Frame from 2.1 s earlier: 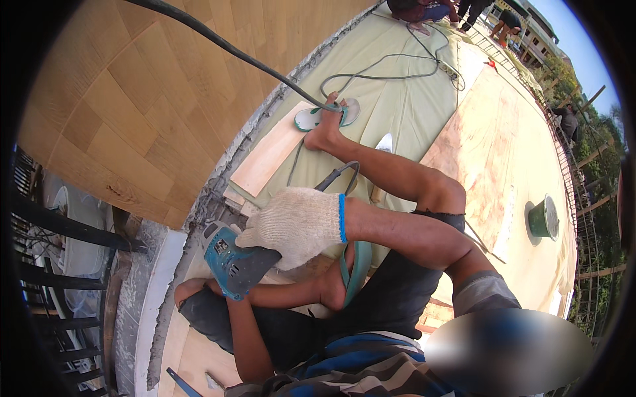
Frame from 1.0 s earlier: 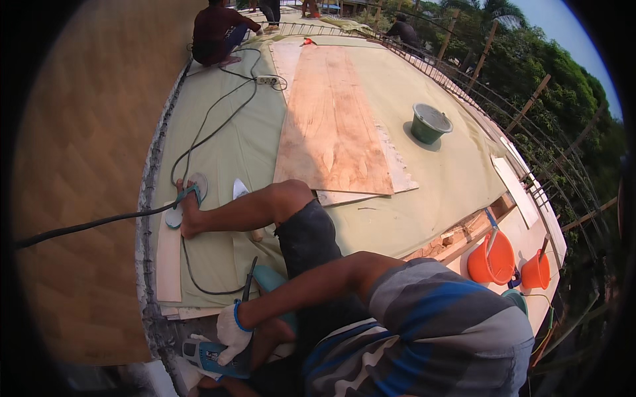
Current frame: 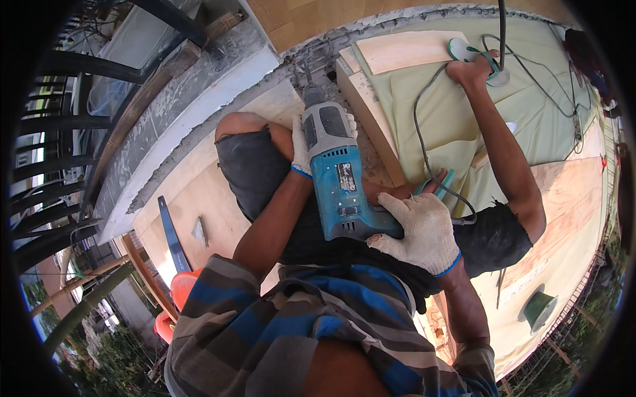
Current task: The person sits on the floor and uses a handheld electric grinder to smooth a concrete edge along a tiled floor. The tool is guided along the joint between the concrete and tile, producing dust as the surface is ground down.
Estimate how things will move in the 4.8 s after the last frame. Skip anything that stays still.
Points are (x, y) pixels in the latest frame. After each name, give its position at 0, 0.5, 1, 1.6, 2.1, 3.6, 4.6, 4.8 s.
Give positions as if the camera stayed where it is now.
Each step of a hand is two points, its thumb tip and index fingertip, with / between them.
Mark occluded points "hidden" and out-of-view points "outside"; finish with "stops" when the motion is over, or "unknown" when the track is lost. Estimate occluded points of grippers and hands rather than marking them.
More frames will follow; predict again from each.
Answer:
teal and grey corded hammer drill: (335, 167) (333, 151) (324, 145) (296, 136) (293, 137) (368, 143) (369, 141) (361, 138)
left hand: (291, 112)/(343, 110) (288, 102)/(331, 94) (284, 101)/(323, 91) (270, 103)/(300, 94) (265, 107)/(299, 96) (312, 97)/(341, 93) (306, 100)/(334, 93) (302, 95)/(334, 89)
right hand: (367, 248)/(384, 200) (371, 207)/(399, 184) (360, 200)/(389, 183) (306, 188)/(346, 160) (318, 220)/(346, 180) (425, 198)/(428, 163) (425, 186)/(429, 158) (411, 191)/(418, 159)

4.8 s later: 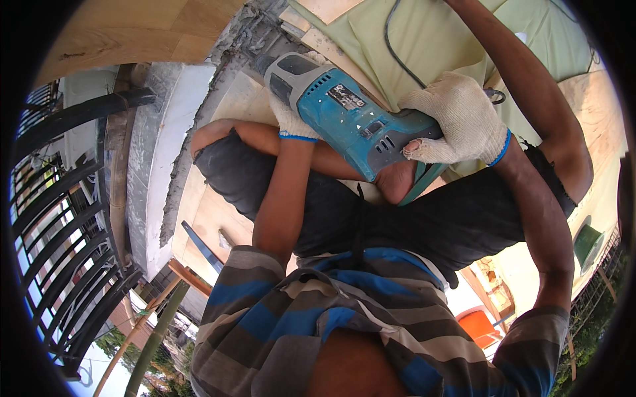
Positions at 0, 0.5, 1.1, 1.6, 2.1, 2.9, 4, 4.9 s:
teal and grey corded hammer drill: (335, 104) (324, 143) (292, 138) (288, 123) (258, 149) (302, 129) (316, 159) (354, 110)
left hand: (262, 78)/(292, 57) (266, 93)/(304, 71) (248, 92)/(272, 71) (242, 84)/(268, 60) (248, 98)/(271, 76) (246, 90)/(285, 63) (261, 114)/(305, 94) (283, 81)/(322, 61)
right hand: (404, 158)/(407, 111) (388, 223)/(393, 160) (347, 215)/(371, 163) (360, 204)/(370, 121) (319, 241)/(320, 178) (357, 227)/(345, 149) (388, 234)/(367, 192) (433, 148)/(410, 119)

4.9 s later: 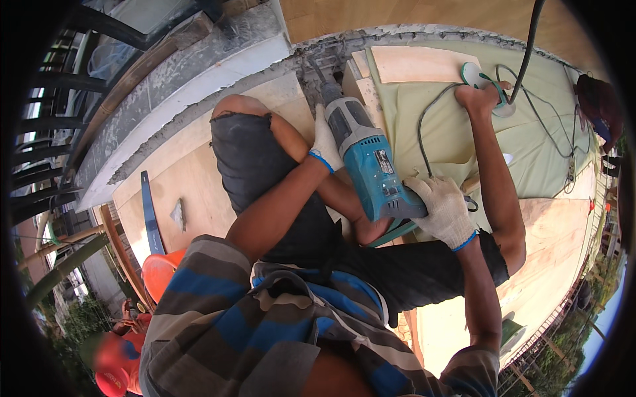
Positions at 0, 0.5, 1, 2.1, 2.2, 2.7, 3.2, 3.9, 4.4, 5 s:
teal and grey corded hammer drill: (366, 157) (364, 156) (367, 172) (364, 146) (360, 144) (357, 150) (362, 161) (369, 155) (355, 143) (326, 139)
left hand: (319, 103)/(357, 106) (315, 100)/(352, 105) (321, 111)/(362, 116) (310, 99)/(348, 97) (309, 99)/(348, 96) (310, 102)/(351, 101) (312, 108)/(353, 109) (316, 103)/(357, 103) (306, 100)/(346, 96) (291, 100)/(317, 91)
right hand: (413, 211)/(409, 183) (407, 206)/(404, 182) (411, 223)/(404, 192) (415, 191)/(411, 172) (412, 191)/(407, 171) (406, 200)/(401, 173) (410, 211)/(405, 182) (416, 205)/(411, 177) (408, 196)/(402, 174) (378, 202)/(378, 180)

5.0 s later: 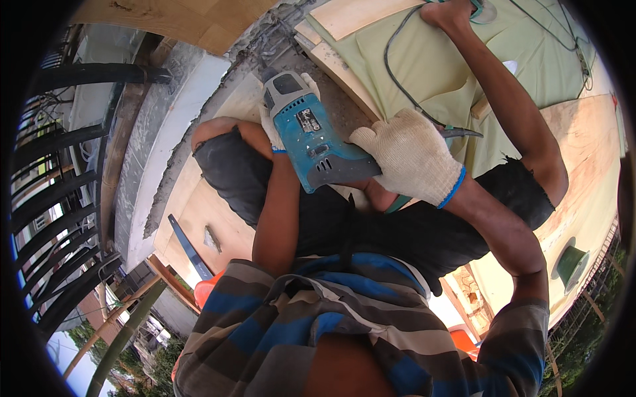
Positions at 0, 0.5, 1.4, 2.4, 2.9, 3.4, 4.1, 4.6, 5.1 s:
teal and grey corded hammer drill: (301, 122) (283, 127) (295, 129) (311, 128) (261, 130) (264, 132) (264, 155) (307, 165) (300, 147)
left hand: (259, 100)/(279, 79) (251, 103)/(274, 79) (251, 105)/(285, 83) (262, 100)/(303, 84) (225, 120)/(264, 93) (227, 105)/(272, 87) (237, 99)/(279, 105) (255, 111)/(299, 109) (248, 105)/(295, 98)
right hand: (375, 165)/(365, 142) (349, 165)/(337, 137) (363, 185)/(340, 142) (377, 175)/(360, 143) (322, 185)/(307, 153) (327, 193)/(308, 152) (324, 223)/(311, 179) (381, 230)/(360, 183) (380, 201)/(354, 160)

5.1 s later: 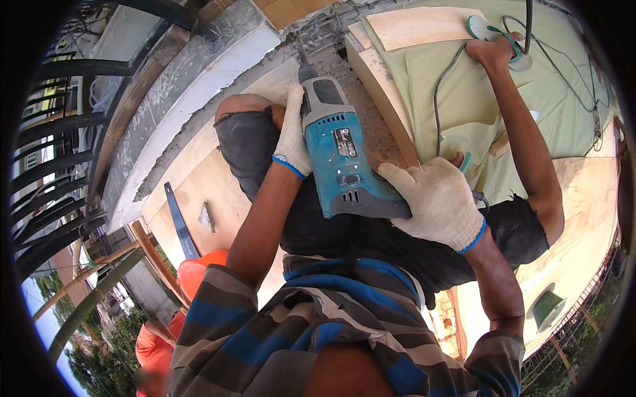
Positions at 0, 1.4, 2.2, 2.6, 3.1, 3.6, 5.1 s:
teal and grey corded hammer drill: (333, 143) (327, 140) (318, 126) (337, 147) (311, 141) (307, 124) (304, 125)
left hand: (286, 88)/(333, 94) (282, 83)/(327, 90) (284, 74)/(326, 83) (299, 86)/(332, 95) (282, 82)/(316, 88) (276, 71)/(314, 79) (271, 71)/(310, 77)
right hand: (401, 213)/(387, 169) (384, 204)/(383, 175) (383, 201)/(372, 157) (393, 215)/(385, 174) (360, 210)/(366, 184) (357, 194)/(351, 153) (357, 197)/(355, 163)

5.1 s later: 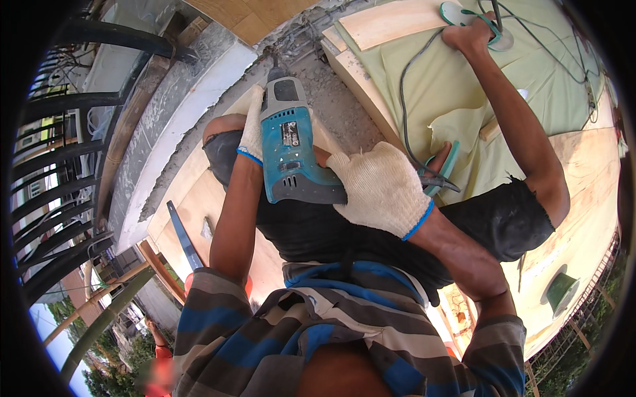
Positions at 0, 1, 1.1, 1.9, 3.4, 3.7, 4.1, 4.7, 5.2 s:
teal and grey corded hammer drill: (287, 134) (283, 142) (281, 139) (293, 130) (279, 159) (271, 153) (261, 146) (244, 145) (240, 177)
left hand: (252, 86)/(291, 86) (248, 98)/(289, 95) (246, 98)/(287, 94) (264, 80)/(299, 94) (269, 103)/(288, 109) (249, 102)/(282, 107) (240, 104)/(277, 99) (226, 107)/(265, 100) (223, 124)/(255, 114)
right hand: (344, 197)/(338, 164) (338, 199)/(328, 165) (335, 196)/(323, 160) (344, 196)/(333, 151) (321, 226)/(316, 186) (306, 222)/(308, 186) (289, 220)/(295, 186) (262, 225)/(272, 178) (275, 255)/(265, 207)

